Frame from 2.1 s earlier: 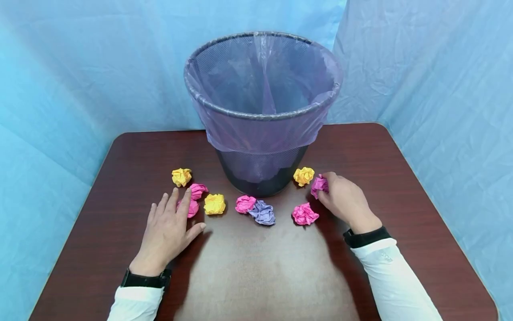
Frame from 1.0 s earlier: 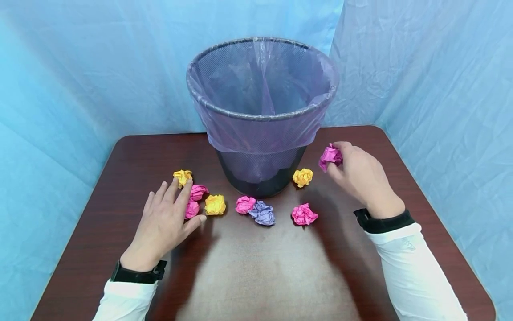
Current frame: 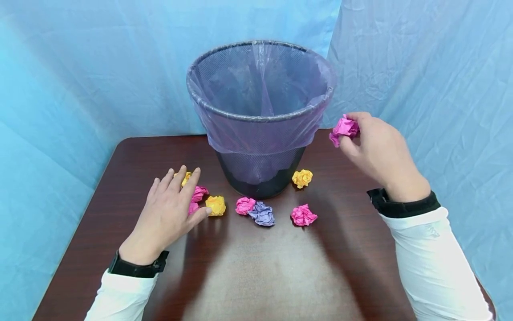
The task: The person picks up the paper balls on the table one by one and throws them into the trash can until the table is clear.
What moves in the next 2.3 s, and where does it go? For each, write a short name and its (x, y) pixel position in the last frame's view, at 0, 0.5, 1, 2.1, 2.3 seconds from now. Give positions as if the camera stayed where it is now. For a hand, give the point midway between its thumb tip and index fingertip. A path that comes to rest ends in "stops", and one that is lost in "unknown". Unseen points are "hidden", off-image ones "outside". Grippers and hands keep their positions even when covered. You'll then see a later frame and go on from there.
magenta crumpled paper ball: (344, 130) (352, 115) (360, 97) (343, 66) (333, 66)
right hand: (347, 127) (352, 113) (360, 95) (344, 63) (335, 62)

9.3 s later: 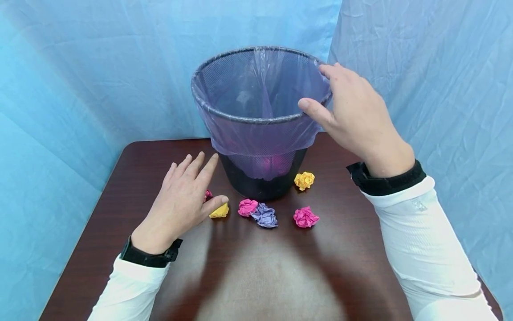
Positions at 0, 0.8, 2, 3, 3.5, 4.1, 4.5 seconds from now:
right hand: (313, 84) (324, 103) (321, 131) (315, 148) (314, 154) (311, 161) (309, 168)

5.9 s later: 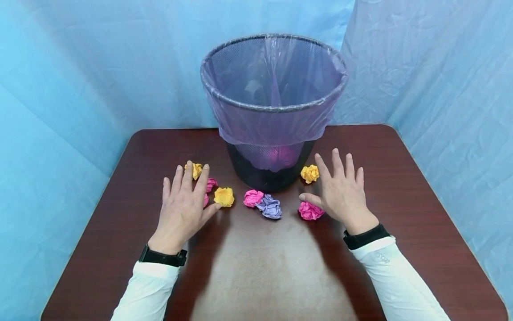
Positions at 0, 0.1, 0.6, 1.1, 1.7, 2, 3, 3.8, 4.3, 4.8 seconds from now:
pink crumpled paper ball: (205, 201) (205, 201) (205, 201) (205, 201) (205, 201) (205, 201) (200, 195) (195, 194) (195, 190) (195, 186)

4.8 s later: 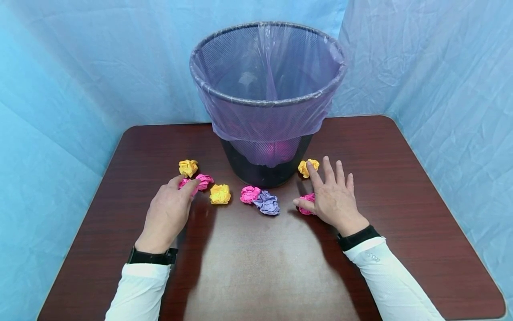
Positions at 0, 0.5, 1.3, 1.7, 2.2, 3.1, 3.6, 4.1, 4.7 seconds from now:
pink crumpled paper ball: (188, 185) (186, 181) (184, 173) (179, 167) (172, 157) (162, 144) (162, 133) (161, 120) (167, 100)
left hand: (199, 191) (199, 186) (194, 176) (189, 170) (183, 161) (174, 148) (174, 136) (174, 123) (180, 104)

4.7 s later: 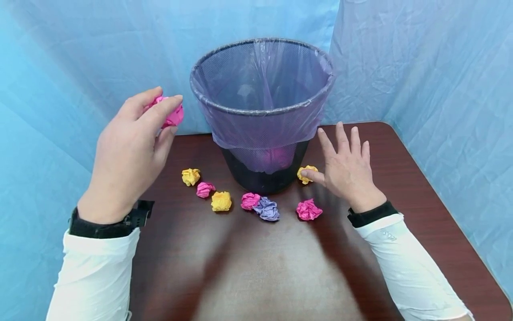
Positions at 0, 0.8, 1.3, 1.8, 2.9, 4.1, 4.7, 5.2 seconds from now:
pink crumpled paper ball: (168, 111) (177, 93) (182, 87) (192, 80) (206, 74) (212, 79) (215, 80) (216, 81)
left hand: (179, 115) (188, 96) (194, 89) (203, 83) (217, 75) (224, 80) stops

